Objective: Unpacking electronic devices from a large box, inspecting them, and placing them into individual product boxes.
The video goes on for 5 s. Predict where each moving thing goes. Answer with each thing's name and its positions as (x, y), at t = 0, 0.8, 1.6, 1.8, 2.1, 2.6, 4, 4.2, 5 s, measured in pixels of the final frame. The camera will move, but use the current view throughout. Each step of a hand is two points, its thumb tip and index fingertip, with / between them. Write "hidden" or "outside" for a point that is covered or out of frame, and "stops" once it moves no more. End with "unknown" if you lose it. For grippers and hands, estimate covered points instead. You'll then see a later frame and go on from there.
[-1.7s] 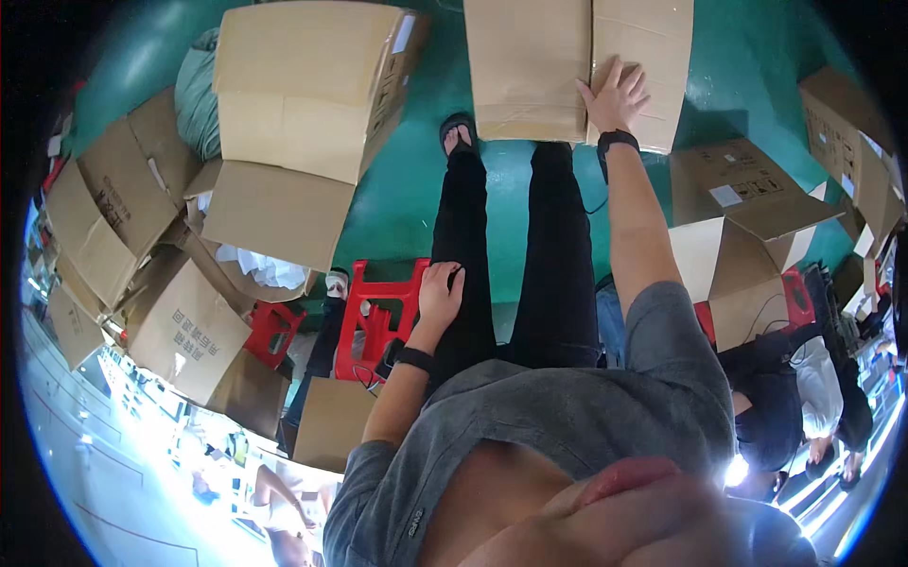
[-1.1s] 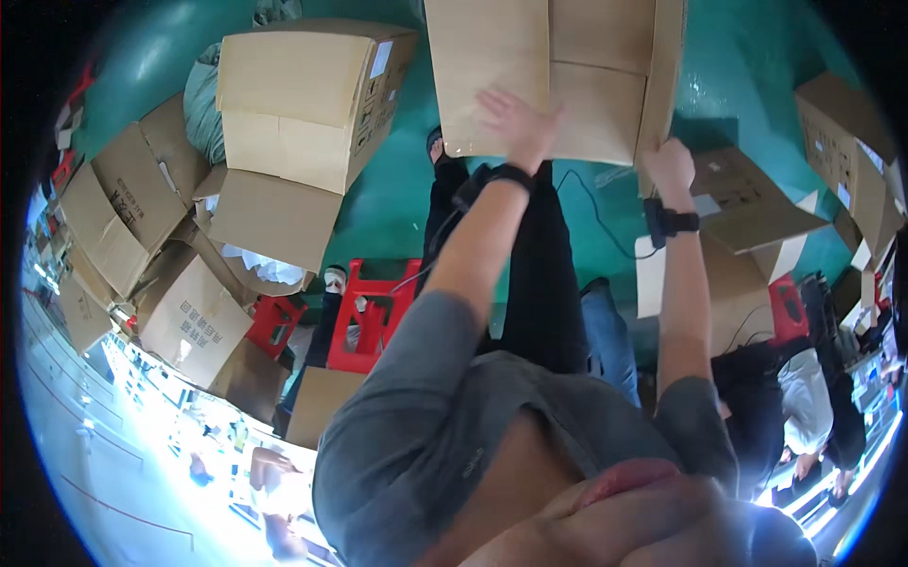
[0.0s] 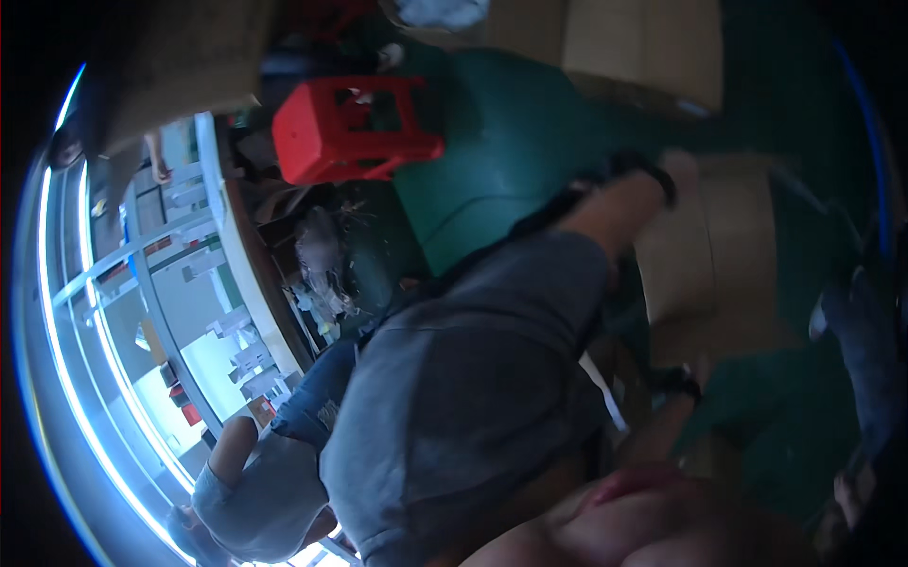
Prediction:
large cardboard carton of white boxes: (707, 255) (620, 217) (547, 247) (439, 219) (303, 146) (266, 133) (239, 141) stops
left hand: (689, 175)/(682, 178) (544, 254)/(534, 253) (399, 262)/(399, 264) (312, 259)/(318, 259) (214, 246)/(220, 242) (180, 212)/(183, 224) (333, 227)/(344, 234) (369, 238)/(389, 251) (380, 253)/(403, 251)
right hand: (691, 359)/(701, 359) (690, 246)/(692, 247) (667, 378)/(668, 386) (491, 418)/(521, 407) (186, 192)/(208, 163) (196, 57)/(206, 52) (311, 124)/(317, 120) (329, 139)/(340, 132) (323, 118)/(332, 116)

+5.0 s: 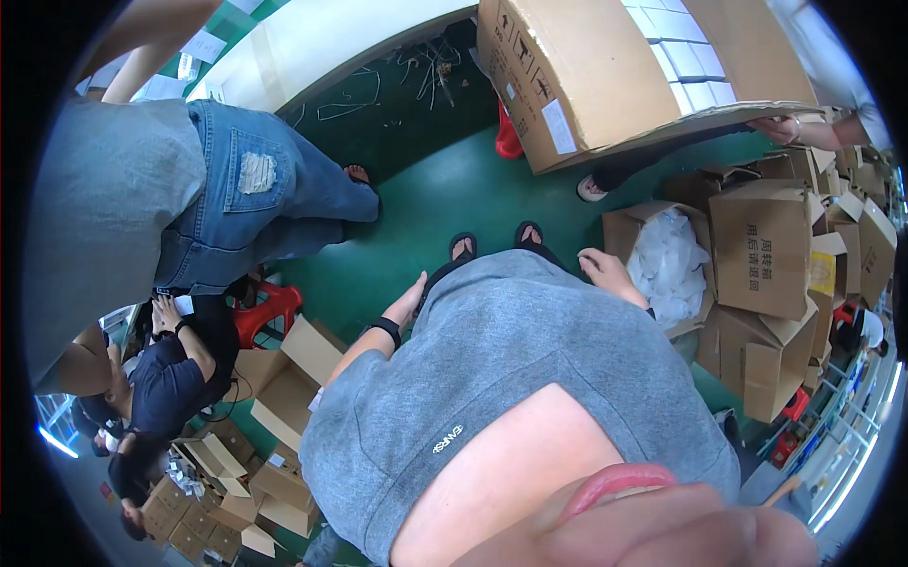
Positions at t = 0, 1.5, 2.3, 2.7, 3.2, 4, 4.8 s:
large cardboard carton of white boxes: (617, 71) (617, 71) (617, 71) (617, 71) (617, 71) (617, 71) (555, 62)
left hand: (422, 263)/(428, 287) (501, 246)/(503, 252) (381, 215)/(378, 221) (422, 214)/(418, 217) (401, 233)/(400, 239) (430, 205)/(426, 208) (481, 82)/(476, 74)
right hand: (588, 257)/(585, 252) (616, 213)/(618, 216) (570, 298)/(565, 301) (551, 320)/(557, 323) (555, 226)/(555, 225) (575, 237)/(574, 239) (700, 130)/(708, 117)

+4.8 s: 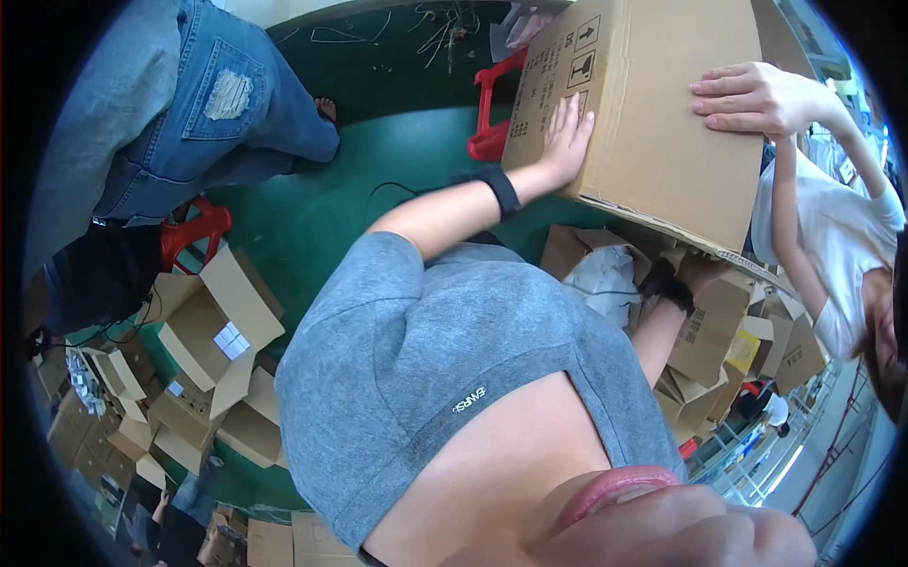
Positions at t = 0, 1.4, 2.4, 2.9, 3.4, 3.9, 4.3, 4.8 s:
large cardboard carton of white boxes: (645, 120) (710, 164) (679, 126) (738, 105) (681, 83) (712, 14) stops
white product box with device: hidden hidden (670, 71) (670, 71) (670, 71) (668, 85) (692, 64) outside
left hand: (594, 111)/(581, 92) (733, 59)/outside (540, 109)/(541, 115) (609, 32)/(622, 24) outside outside outside outside
right hand: (729, 248)/(737, 238) (716, 281)/(754, 253) (573, 170)/(569, 167) (618, 175)/(647, 170) (671, 214)/(677, 191) (655, 108)/(674, 92) (687, 88)/(718, 74) outside

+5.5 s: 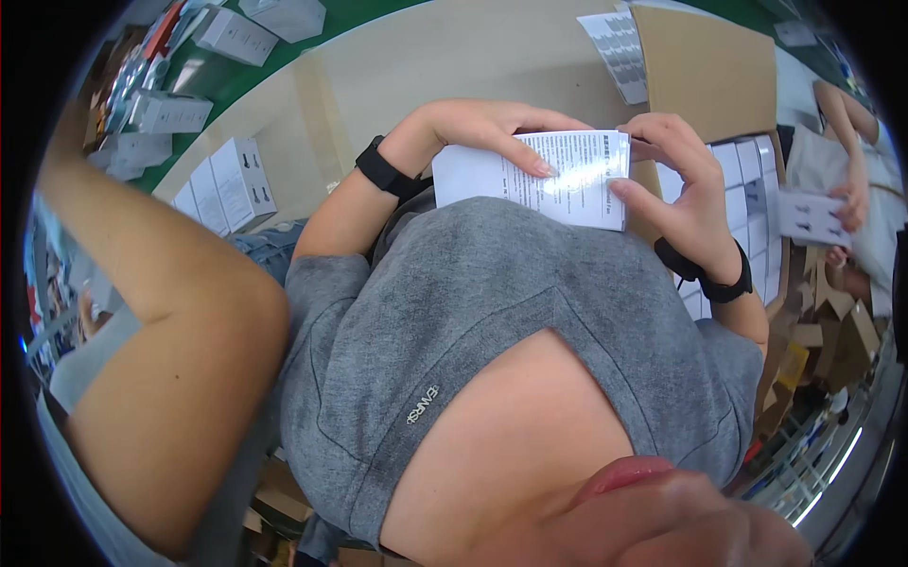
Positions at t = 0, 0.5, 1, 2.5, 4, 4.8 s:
white product box with device: (536, 179) (521, 116) (491, 78) (452, 85) (451, 94) outside
left hand: (553, 180)/(591, 138) (500, 151)/(511, 59) (511, 104)/(468, 53) (448, 91)/(444, 77) (427, 116)/(431, 84) (417, 53)/(421, 55)
right hand: (624, 179)/(632, 139) (654, 107)/(643, 43) (532, 10)/(516, 3) (483, 90)/(474, 83) (497, 120)/(496, 85) outside

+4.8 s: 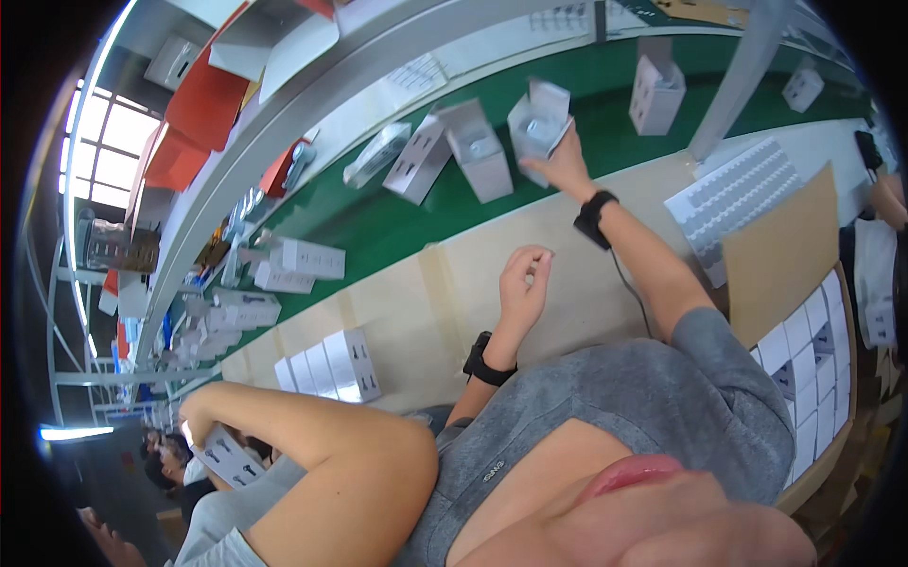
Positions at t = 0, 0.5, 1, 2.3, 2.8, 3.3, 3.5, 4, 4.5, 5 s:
white product box with device: (539, 135) (626, 187) (626, 187) hidden hidden hidden hidden hidden hidden hidden
white product box with device: hidden (839, 403) (814, 347) (607, 395) (630, 313) (614, 314) (609, 306) (597, 310) (604, 305) (606, 311)
left hand: (546, 256)/(549, 256) (653, 290)/(655, 292) (675, 292)/(674, 292) (615, 385)/(642, 334) (628, 341)/(625, 276) (614, 294)/(588, 282) (617, 290)/(578, 286) (594, 268)/(570, 278) (591, 285)/(575, 252) (593, 285)/(596, 273)
right hand: (532, 156)/(567, 113) (864, 418)/(877, 366) (803, 362)/(830, 327) (673, 371)/(688, 362) (655, 257)/(643, 245) (647, 252)/(634, 245) (635, 223)/(622, 221) (627, 317)/(620, 302) (632, 311)/(625, 297) (616, 290)/(613, 287)

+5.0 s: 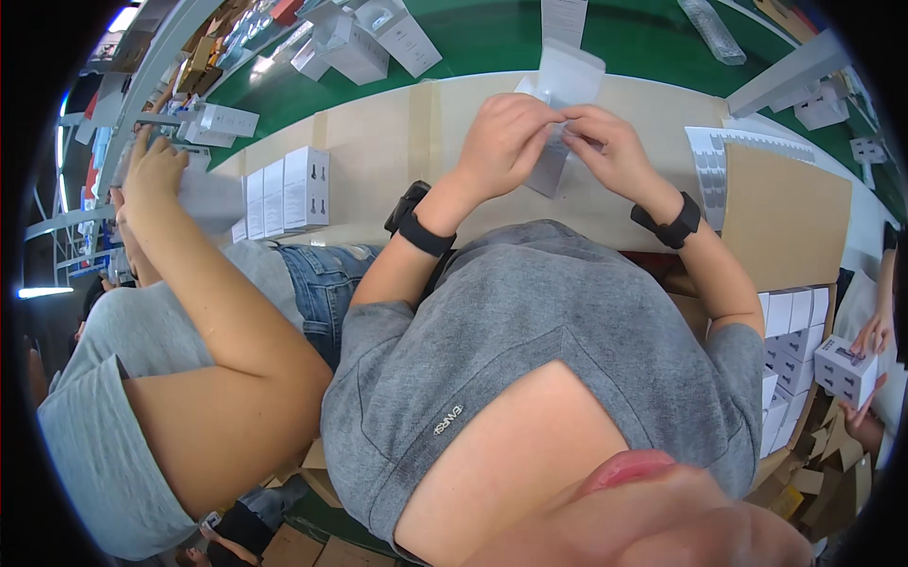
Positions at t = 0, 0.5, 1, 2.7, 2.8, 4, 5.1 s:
white product box with device: (550, 142) (568, 146) (564, 149) (523, 2) (521, 7) outside outside
white product box with device: hidden hidden hidden hidden hidden (783, 340) (635, 209)
left hand: (544, 126)/(550, 113) (560, 180)/(557, 168) (548, 176)/(540, 162) (574, 11)/outside (563, 15)/outside (754, 373)/(828, 340) (615, 230)/(670, 163)
right hand: (572, 144)/(568, 139) (587, 169)/(589, 166) (577, 151)/(579, 145) (810, 330)/(818, 320) (791, 326)/(800, 318) (794, 391)/(816, 369) (725, 261)/(763, 193)

